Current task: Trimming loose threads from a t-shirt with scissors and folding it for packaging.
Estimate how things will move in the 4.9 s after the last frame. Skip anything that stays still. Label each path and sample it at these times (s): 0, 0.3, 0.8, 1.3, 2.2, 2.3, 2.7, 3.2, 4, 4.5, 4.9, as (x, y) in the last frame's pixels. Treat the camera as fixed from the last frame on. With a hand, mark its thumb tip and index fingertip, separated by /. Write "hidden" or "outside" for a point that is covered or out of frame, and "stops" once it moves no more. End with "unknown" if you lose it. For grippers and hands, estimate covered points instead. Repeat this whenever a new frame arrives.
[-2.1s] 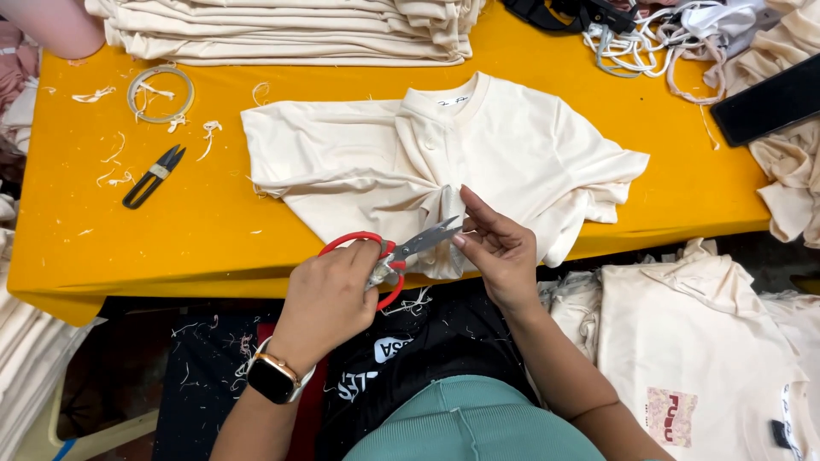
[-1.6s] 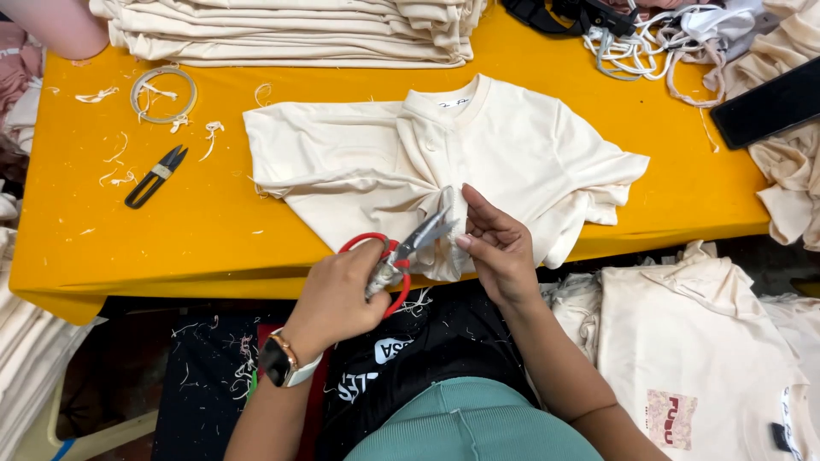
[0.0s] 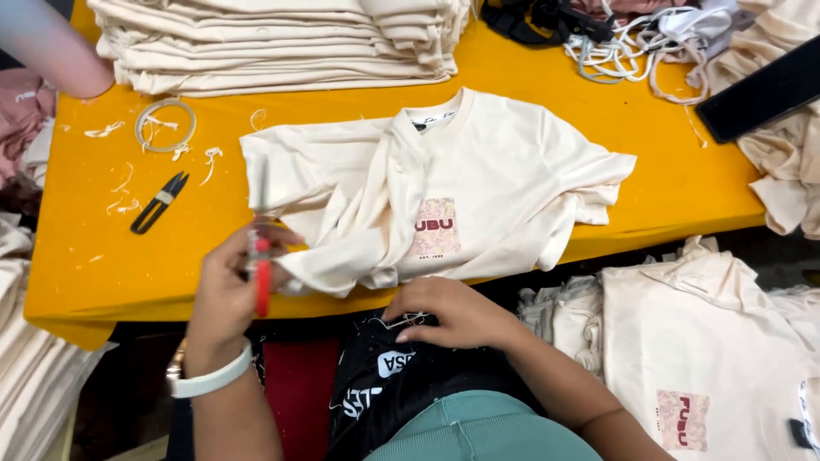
red-handled scissors: (261, 237) (35, 241) (134, 177) (15, 14) (157, 220) (157, 220) (157, 220) (168, 213) (316, 223) (338, 194) (231, 201)
cream FUBU t-shirt: (442, 192) (433, 196) (432, 176) (415, 167) (413, 148) (412, 149) (422, 147) stops
left hand: (286, 260)/(270, 243) (116, 216)/(99, 222) (207, 179)/(179, 174) (21, 11)/outside (228, 232)/(222, 218) (325, 256)/(321, 233) (322, 268)/(346, 252) (167, 238)/(146, 221) (295, 248)/(305, 220) (319, 216)/(329, 188) (238, 227)/(223, 207)
right hand: (397, 329)/(388, 313) (541, 226)/(541, 229) (669, 172)/(702, 198) (753, 30)/(778, 2) (428, 252)/(427, 253) (428, 250)/(429, 251) (582, 156)/(568, 157) (386, 195)/(380, 184) (392, 176)/(395, 179) (388, 170)/(395, 177) (368, 181)/(369, 173)

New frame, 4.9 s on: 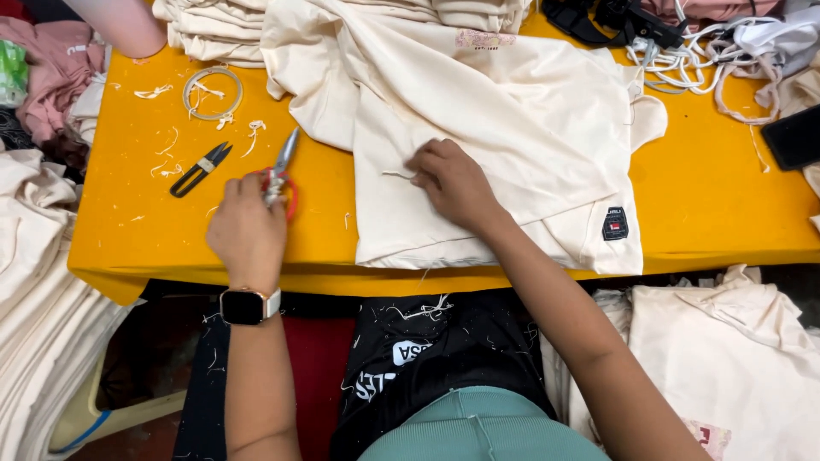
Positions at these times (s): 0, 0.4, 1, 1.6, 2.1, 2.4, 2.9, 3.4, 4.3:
red-handled scissors: (277, 179) (263, 189) (263, 189) (265, 186) (397, 247) (408, 252) (389, 227) (373, 211) (394, 229)
left hand: (280, 206)/(267, 184) (350, 222)/(356, 211) (404, 246)/(409, 239) (264, 210)/(252, 196) (370, 267)/(390, 235) (387, 271)/(403, 243) (372, 259)/(377, 228) (367, 235)/(364, 211) (368, 253)/(378, 232)
right hand: (414, 175)/(416, 167) (466, 169)/(469, 164) (455, 260)/(451, 265) (456, 246)/(450, 247) (464, 246)/(459, 248) (459, 248)/(454, 252) (457, 292)/(464, 296) (482, 211)/(484, 211) (463, 216)/(456, 218)

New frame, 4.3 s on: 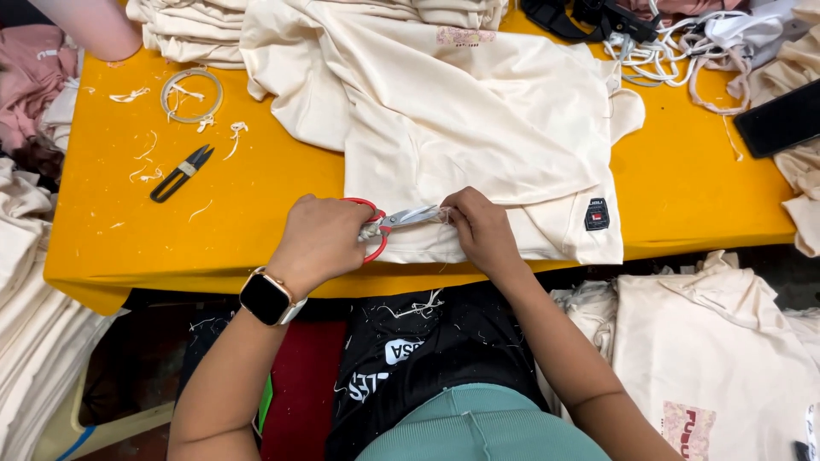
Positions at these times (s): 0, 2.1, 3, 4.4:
red-handled scissors: (383, 224) (231, 195) stops
cream FUBU t-shirt: (464, 134) (450, 129) (463, 112) (449, 143)
left hand: (357, 248)/(367, 227) (183, 162)/(191, 124) (221, 198)/(209, 158) (288, 229)/(264, 206)
right hand: (451, 208)/(444, 210) (662, 207)/(649, 192) (770, 190)/(723, 170) (758, 204)/(720, 224)

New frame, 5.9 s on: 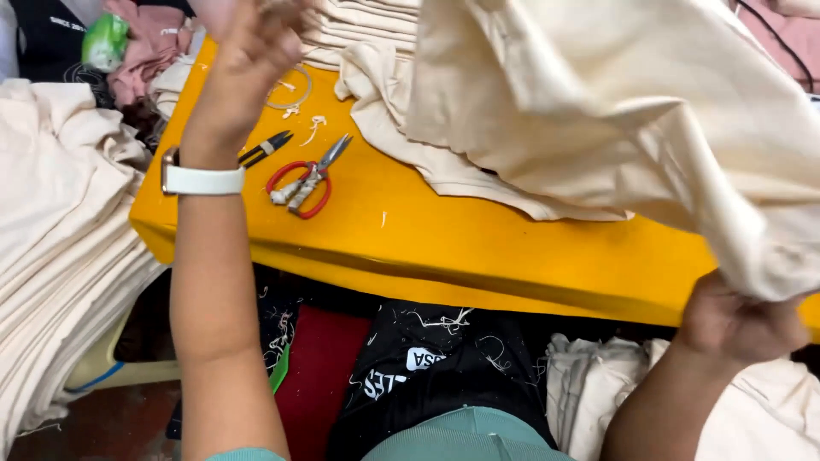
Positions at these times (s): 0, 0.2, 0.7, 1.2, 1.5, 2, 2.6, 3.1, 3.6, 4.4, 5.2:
red-handled scissors: (311, 178) (318, 176) (369, 204) (509, 247) (510, 240) (494, 216) (456, 243) (452, 249) (465, 266) (475, 273) (476, 275)
cream FUBU t-shirt: (589, 122) (532, 131) (519, 144) stops
left hand: (294, 57)/(295, 23) (303, 184)/(288, 170) (380, 233)/(373, 204) (499, 255)/(497, 253) (505, 252)/(500, 243) (501, 245)/(497, 233) (427, 261)/(443, 236) (410, 259)/(433, 244) (443, 299)/(449, 272) (455, 298)/(464, 268) (459, 302)/(470, 272)
right hand: (768, 291)/(817, 248) (606, 275)/(664, 229) (528, 261)/(558, 226) (516, 260)/(543, 223) (509, 260)/(533, 225) (508, 263)/(532, 226) (512, 261)/(540, 219) (510, 262)/(539, 223) (523, 261)/(562, 220) (520, 261)/(559, 223) (516, 261)/(554, 221)

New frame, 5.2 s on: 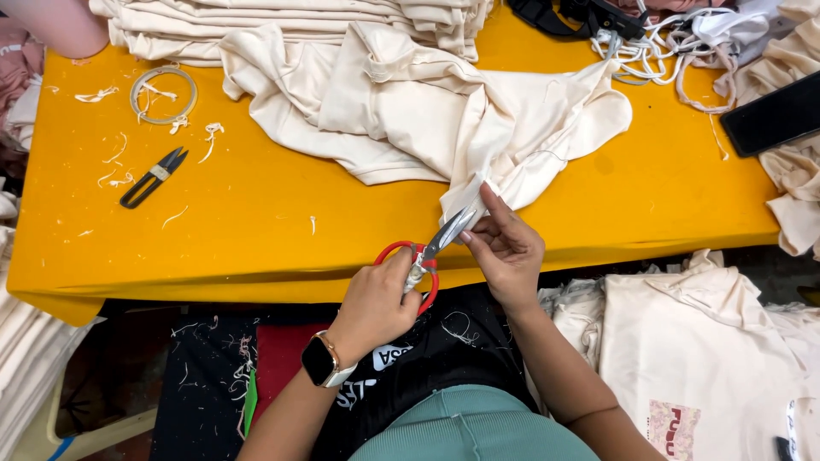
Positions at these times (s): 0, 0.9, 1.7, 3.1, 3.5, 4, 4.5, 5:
red-handled scissors: (423, 260) (429, 263) (432, 263) (435, 264) (436, 262) (431, 266) (437, 263) (439, 262)
left hand: (411, 291)/(416, 257) (416, 296)/(423, 267) (419, 299)/(424, 268) (422, 301)/(428, 270) (425, 302)/(429, 269) (419, 304)/(426, 275) (425, 300)/(427, 265) (428, 299)/(433, 270)

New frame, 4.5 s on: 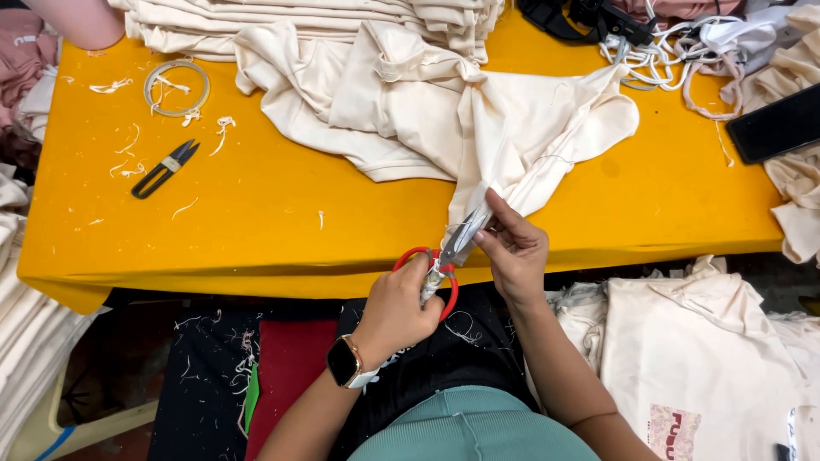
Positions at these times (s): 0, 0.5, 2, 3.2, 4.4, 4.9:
red-handled scissors: (443, 260) (446, 259) (449, 260) (419, 291) (250, 280) (334, 284)
cream FUBU t-shirt: (441, 109) (443, 110) (444, 110) (446, 136) (460, 160) (454, 162)
left hand: (430, 296)/(433, 262) (433, 296)/(439, 267) (437, 296)/(442, 271) (426, 329)/(427, 310) (303, 321)/(289, 297) (359, 313)/(355, 294)
right hand: (471, 236)/(493, 196) (475, 234)/(496, 197) (484, 229)/(505, 196) (467, 108)/(463, 74) (653, 83)/(658, 67) (570, 77)/(570, 72)

